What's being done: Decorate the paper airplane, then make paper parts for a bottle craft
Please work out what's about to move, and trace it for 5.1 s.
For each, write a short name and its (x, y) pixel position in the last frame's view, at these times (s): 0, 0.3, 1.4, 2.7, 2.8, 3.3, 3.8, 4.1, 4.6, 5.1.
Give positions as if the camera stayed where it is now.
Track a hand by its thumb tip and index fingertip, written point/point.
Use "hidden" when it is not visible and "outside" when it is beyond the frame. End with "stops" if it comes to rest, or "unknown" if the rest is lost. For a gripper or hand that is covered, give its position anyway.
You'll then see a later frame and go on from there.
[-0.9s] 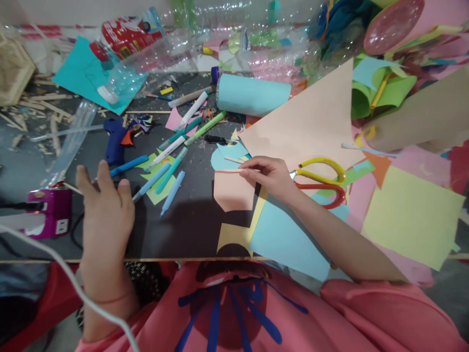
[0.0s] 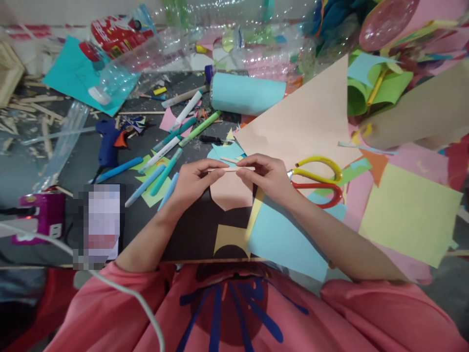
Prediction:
right hand: (236, 172)/(234, 170) (236, 174)/(236, 175) (239, 170)/(237, 173) (238, 172)/(236, 173) (239, 172)/(238, 172) (235, 176)/(232, 176) (235, 172)/(235, 176) (236, 173)/(237, 177) (235, 174)/(236, 180) (237, 170)/(236, 174)

